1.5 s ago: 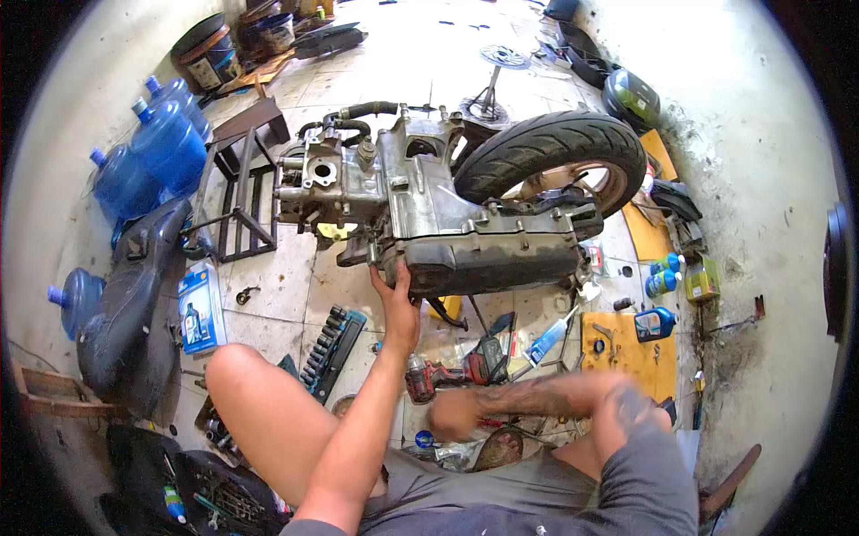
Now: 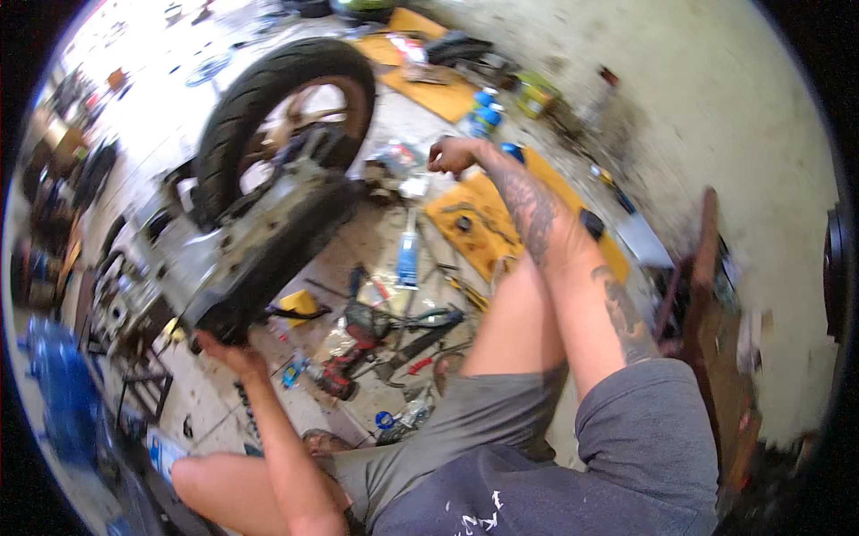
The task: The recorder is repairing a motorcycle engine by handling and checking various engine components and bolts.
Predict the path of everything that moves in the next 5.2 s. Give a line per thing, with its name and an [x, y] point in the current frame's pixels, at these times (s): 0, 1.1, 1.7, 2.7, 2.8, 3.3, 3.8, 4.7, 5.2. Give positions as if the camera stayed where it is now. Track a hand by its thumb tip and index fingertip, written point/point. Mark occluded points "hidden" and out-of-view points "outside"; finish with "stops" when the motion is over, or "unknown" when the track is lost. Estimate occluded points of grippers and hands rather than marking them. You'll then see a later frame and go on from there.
handful of silver bolts: hidden [564, 323] [572, 324] [316, 319] [307, 316] [310, 307] [313, 306] [300, 314] [299, 318]
long silver bolt: hidden hidden hidden hidden hidden [330, 288] [324, 266] [311, 267] [312, 271]
left hand: [199, 335]/[202, 312] [315, 368]/[309, 364] [333, 365]/[326, 362] [288, 298]/[306, 267] [280, 301]/[290, 272] [289, 301]/[305, 289] [305, 300]/[311, 296] [290, 307]/[293, 299] [291, 309]/[289, 302]
right hand: [429, 168]/[436, 172] [562, 329]/[567, 321] [563, 327]/[570, 325] [312, 306]/[311, 295] [304, 296]/[302, 289] [324, 284]/[322, 279] [329, 264]/[329, 263] [308, 265]/[315, 271] [314, 269]/[318, 276]

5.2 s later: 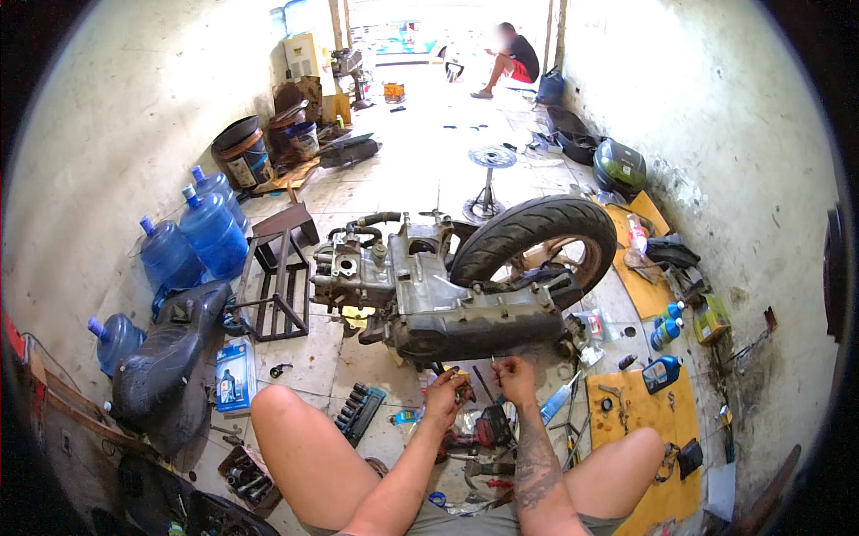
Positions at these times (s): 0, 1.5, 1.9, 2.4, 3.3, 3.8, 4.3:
handful of silver bolts: [459, 386] [466, 383] [466, 384] [481, 398] [466, 384] [464, 383] [445, 392]
long silver bolt: [494, 363] [553, 342] [556, 341] hidden hidden hidden hidden
long silver bolt: hidden hidden hidden [493, 388] [555, 312] hidden hidden
left hand: [459, 376]/[461, 371] [453, 366]/[477, 365] [454, 369]/[476, 362] [487, 388]/[491, 373] [453, 365]/[476, 363] [446, 368]/[470, 366] [435, 383]/[446, 382]
right hand: [497, 363]/[495, 369] [556, 342]/[556, 343] [563, 341]/[561, 337] [500, 371]/[498, 381] [566, 319]/[561, 313] [524, 329]/[532, 333] [479, 375]/[477, 376]

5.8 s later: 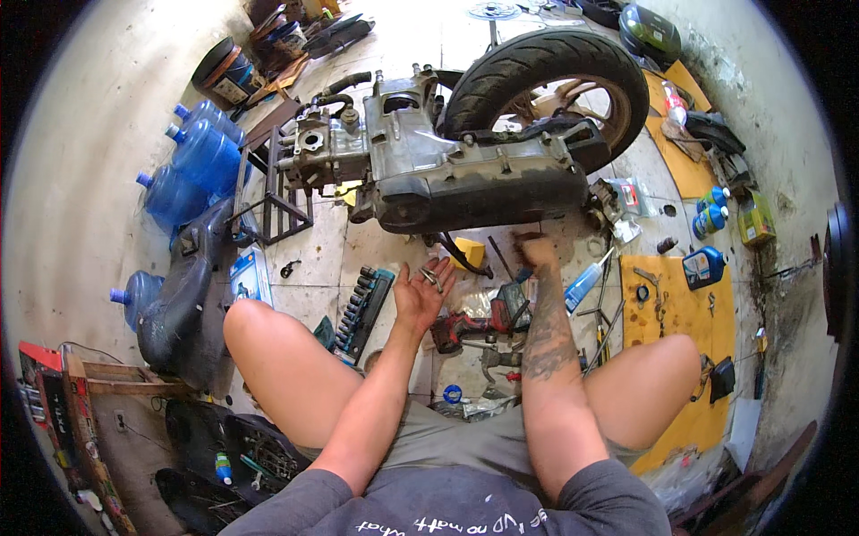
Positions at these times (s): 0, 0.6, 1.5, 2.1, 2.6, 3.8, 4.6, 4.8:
left hand: [409, 264]/[437, 259] [418, 265]/[447, 260] [396, 230]/[401, 222] [390, 227]/[395, 219] [392, 221]/[397, 219] [364, 233]/[370, 236] [365, 205]/[370, 203] [378, 203]/[377, 194]
right hand: [514, 242]/[512, 238] [443, 270]/[452, 266] [473, 233]/[472, 225] [473, 231]/[476, 215] [479, 229]/[477, 229] [478, 238]/[476, 241] [492, 247]/[489, 249] [493, 248]/[490, 251]

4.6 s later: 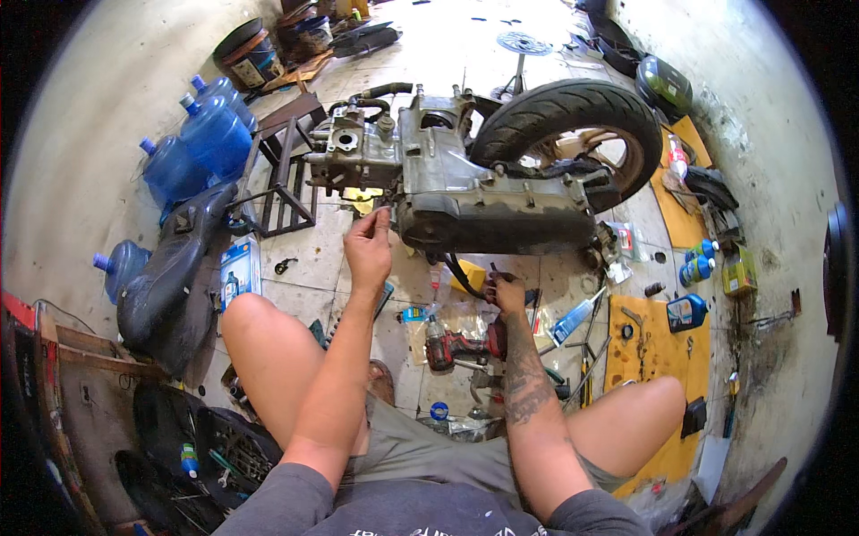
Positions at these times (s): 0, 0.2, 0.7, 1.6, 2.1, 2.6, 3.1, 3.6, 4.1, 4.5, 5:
dark green rag: hidden hidden hidden [274, 395] [304, 373] [271, 393] hidden hidden hidden hidden hidden
T-handle socket wrench: [498, 273] [498, 273] [498, 273] [498, 273] [498, 273] [498, 273] [498, 273] [513, 323] [556, 341] [534, 336] [522, 312]
left hand: [388, 215]/[391, 214] [401, 214]/[400, 206] [416, 213]/[417, 199] [413, 194]/[390, 180] [325, 395]/[304, 376] [258, 394]/[258, 401] [265, 410]/[262, 406] [251, 380]/[248, 376] [425, 267]/[416, 259] [526, 278]/[525, 273] [529, 326]/[541, 350]
right hand: [493, 273]/[490, 275] [494, 274]/[490, 276] [504, 276]/[499, 276] [474, 292]/[474, 282] [440, 330]/[444, 322] [509, 328]/[514, 321] [595, 358]/[591, 352] [526, 356]/[532, 354] [547, 366]/[548, 371] [537, 387]/[530, 379] [534, 366]/[525, 362]

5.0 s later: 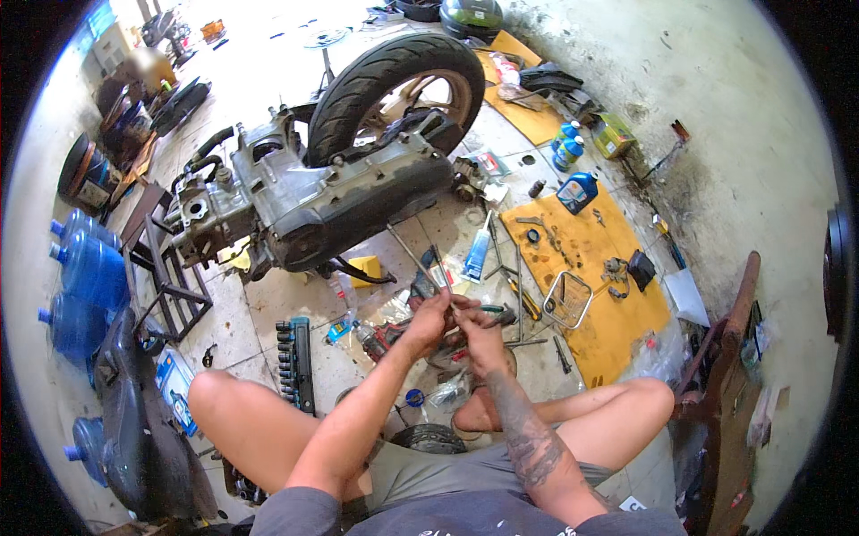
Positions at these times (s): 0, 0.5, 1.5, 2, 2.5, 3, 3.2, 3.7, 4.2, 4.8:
left hand: [439, 280]/[463, 294] [440, 269]/[451, 282] [425, 260]/[432, 263] [423, 254]/[430, 257] [421, 253]/[429, 255] [401, 244]/[407, 238] [395, 234]/[397, 228] [396, 232]/[401, 227] [393, 233]/[398, 228] [491, 332]/[494, 321]
right hand: [465, 310]/[456, 312] [435, 418]/[434, 424] [464, 356]/[457, 333] [462, 358]/[449, 340] [463, 339]/[462, 313] [472, 296]/[454, 304] [475, 293]/[446, 308] [456, 313]/[454, 295] [455, 317]/[452, 303] [446, 329]/[442, 312]

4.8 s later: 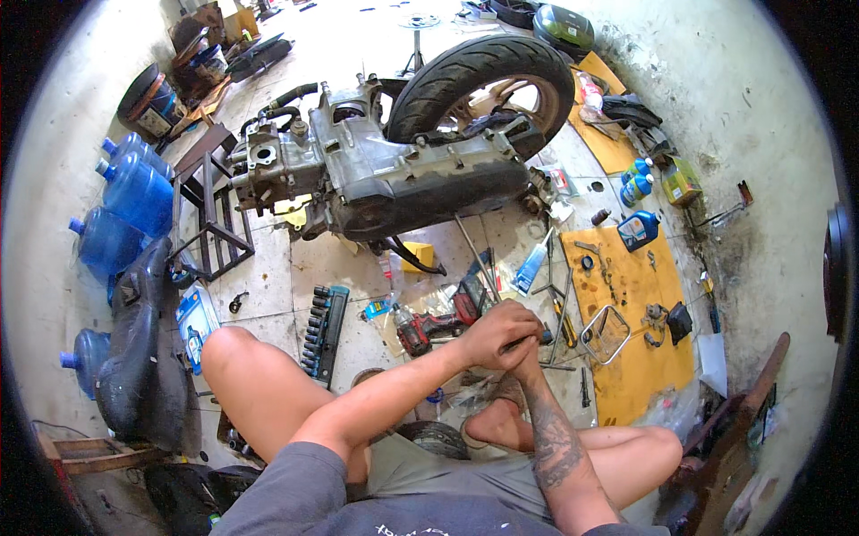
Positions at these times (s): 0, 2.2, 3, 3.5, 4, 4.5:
T-handle socket wrench: [485, 272] [558, 234] [566, 248] [560, 235] [551, 218] [546, 215]
left hand: [532, 347]/[537, 337] [565, 220]/[571, 233] [560, 228]/[567, 224] [556, 216]/[566, 216] [536, 188]/[512, 164] [529, 187]/[511, 163]
right hand: [486, 334]/[487, 315] [549, 367]/[541, 362] [606, 323]/[615, 293] [578, 332]/[578, 322] [588, 265]/[579, 262] [571, 286]/[574, 261]

